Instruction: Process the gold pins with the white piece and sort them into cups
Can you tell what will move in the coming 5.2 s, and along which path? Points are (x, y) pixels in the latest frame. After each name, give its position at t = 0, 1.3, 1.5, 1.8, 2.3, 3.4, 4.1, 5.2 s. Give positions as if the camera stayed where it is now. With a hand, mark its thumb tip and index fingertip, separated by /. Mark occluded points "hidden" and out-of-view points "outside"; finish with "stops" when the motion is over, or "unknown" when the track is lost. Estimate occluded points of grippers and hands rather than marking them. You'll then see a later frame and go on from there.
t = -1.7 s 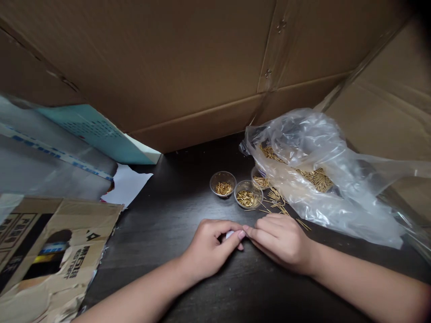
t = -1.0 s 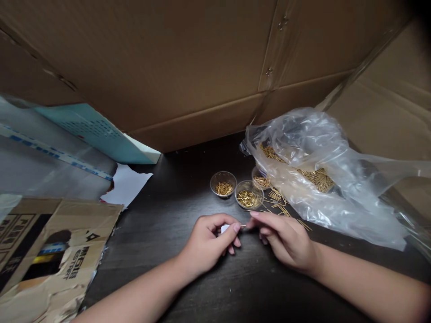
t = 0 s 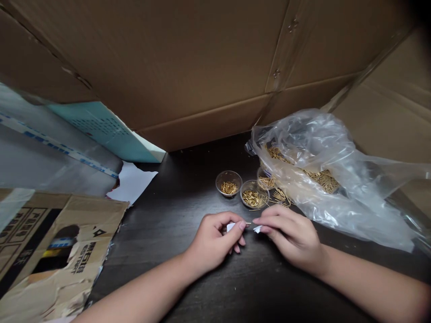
small white paper piece: (258, 229) (249, 231) (249, 232) (252, 232) (252, 226) (252, 229) (252, 233) (257, 228)
left hand: (250, 223)/(248, 232) (246, 226)/(250, 235) (249, 227)/(252, 238) (247, 229)/(251, 236) (243, 235)/(250, 231) (245, 236)/(249, 233) (244, 239)/(246, 239) (244, 235)/(250, 231)
right hand: (264, 226)/(255, 224) (253, 231)/(255, 234) (254, 233)/(255, 237) (257, 232)/(259, 235) (257, 227)/(259, 229) (256, 231)/(243, 224) (258, 235)/(254, 238) (256, 230)/(252, 234)

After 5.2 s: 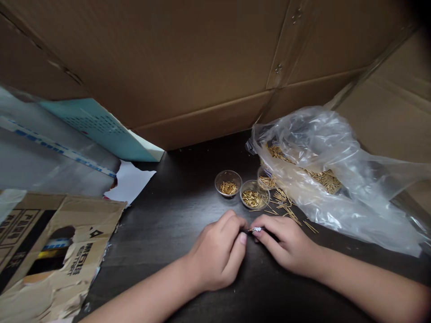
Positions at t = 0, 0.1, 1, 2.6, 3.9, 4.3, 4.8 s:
small white paper piece: hidden hidden hidden hidden (232, 225) (236, 236) (253, 236)
small white paper piece: (257, 230) (256, 231) (261, 237) (253, 234) (279, 235) (272, 241) (276, 237)
thin gold pin: (249, 231) (249, 232) (254, 236) hidden (270, 231) (264, 237) (265, 232)
left hand: (243, 237)/(250, 233) (249, 240)/(250, 238) (247, 230)/(244, 232) (256, 203)/(256, 204) (255, 220)/(256, 224) (262, 232)/(256, 238) (257, 235)/(254, 229)
right hand: (256, 232)/(252, 236) (255, 234)/(252, 239) (260, 239)/(265, 252) (256, 235)/(248, 234) (276, 235)/(266, 232) (272, 241)/(261, 234) (270, 235)/(264, 235)

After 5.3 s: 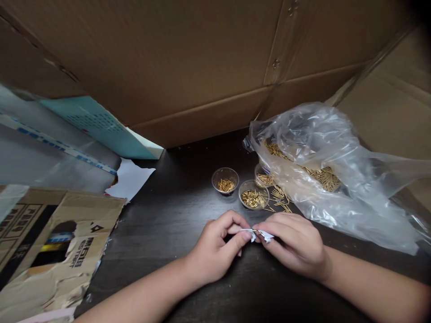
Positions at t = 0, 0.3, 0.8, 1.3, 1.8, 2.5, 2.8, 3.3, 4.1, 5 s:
small white paper piece: (249, 234) (248, 232) (245, 229) hidden hidden (238, 235) (241, 236) (240, 236) (240, 232) (239, 235)
small white paper piece: (266, 236) (264, 234) (259, 231) (257, 230) (258, 233) (259, 231) (257, 235) (259, 235) (255, 235) (252, 238)
thin gold pin: (257, 231) (256, 230) (251, 228) (249, 228) (250, 232) (251, 232) (251, 235) (252, 234) (250, 232) (248, 234)
left hand: (253, 232)/(248, 236) (251, 233)/(248, 236) (243, 232)/(246, 233) (243, 234)/(248, 234) (245, 238)/(248, 240) (245, 236)/(246, 240) (246, 238)/(249, 240) (246, 238)/(249, 240) (246, 234)/(247, 241) (244, 238)/(246, 244)
right hand: (262, 235)/(255, 233) (261, 233)/(253, 233) (258, 232)/(250, 231) (256, 229)/(248, 232) (256, 234)/(250, 238) (258, 233)/(260, 244) (255, 239)/(263, 251) (256, 238)/(265, 250) (254, 236)/(259, 248) (254, 237)/(259, 249)

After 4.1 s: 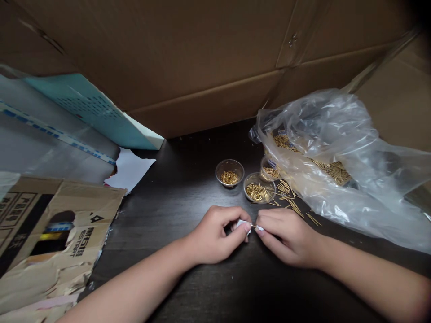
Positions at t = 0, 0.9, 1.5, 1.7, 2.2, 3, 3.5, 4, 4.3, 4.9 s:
small white paper piece: (244, 225) (243, 229) (245, 231) (245, 230) (248, 230) (242, 230) (247, 225) (227, 210) hidden hidden
left hand: (251, 228)/(251, 234) (248, 231)/(250, 237) (255, 233)/(253, 238) (254, 233)/(253, 238) (248, 232)/(251, 239) (248, 232)/(250, 240) (247, 227)/(253, 228) (236, 211)/(240, 215) (220, 175)/(231, 181) (228, 176)/(229, 178)

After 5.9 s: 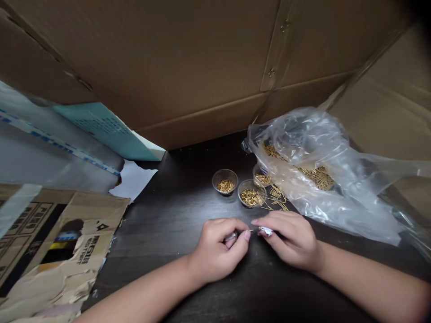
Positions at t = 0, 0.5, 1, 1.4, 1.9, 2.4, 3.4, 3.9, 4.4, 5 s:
small white paper piece: (231, 237) (239, 232) (246, 228) (248, 231) (248, 229) (248, 232) (246, 234) (246, 234) (243, 236) hidden
small white paper piece: (267, 231) (272, 227) (271, 230) (266, 232) (263, 233) (257, 230) (259, 226) (259, 227) (256, 231) (255, 233)
right hand: (263, 230)/(252, 226) (265, 227)/(260, 231) (264, 229)/(261, 235) (261, 230)/(259, 238) (259, 232)/(258, 238) (256, 228)/(254, 236) (256, 230)/(270, 243) (256, 230)/(269, 244) (254, 232)/(264, 244) (254, 234)/(265, 246)

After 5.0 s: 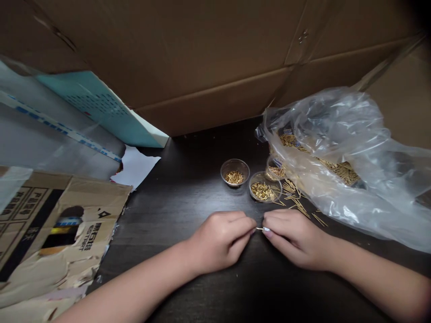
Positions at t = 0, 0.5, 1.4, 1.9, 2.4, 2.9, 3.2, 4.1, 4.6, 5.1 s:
small white paper piece: hidden hidden hidden (247, 224) (249, 223) (240, 211) (240, 215) (238, 225) (237, 225) (236, 222)
small white paper piece: (266, 230) (263, 232) (261, 214) (257, 221) (259, 219) (264, 217) (260, 220) (269, 210) (270, 209) (272, 208)
thin gold pin: (260, 229) (258, 229) (255, 216) (252, 218) (254, 218) (255, 214) (253, 217) stops
left hand: (251, 231)/(257, 235) (250, 231)/(254, 237) (247, 221)/(254, 221) (247, 221)/(251, 226) (249, 221)/(254, 223) (241, 213)/(250, 217) (252, 222)/(252, 225) (253, 225)/(253, 226) (253, 224)/(254, 224) (250, 220)/(249, 225)
right hand: (265, 231)/(277, 244) (267, 232)/(272, 243) (258, 217)/(272, 230) (261, 221)/(264, 231) (260, 221)/(265, 232) (263, 218)/(260, 223) (261, 220)/(254, 221) (263, 223)/(259, 224) (263, 222)/(258, 221) (264, 222)/(259, 219)

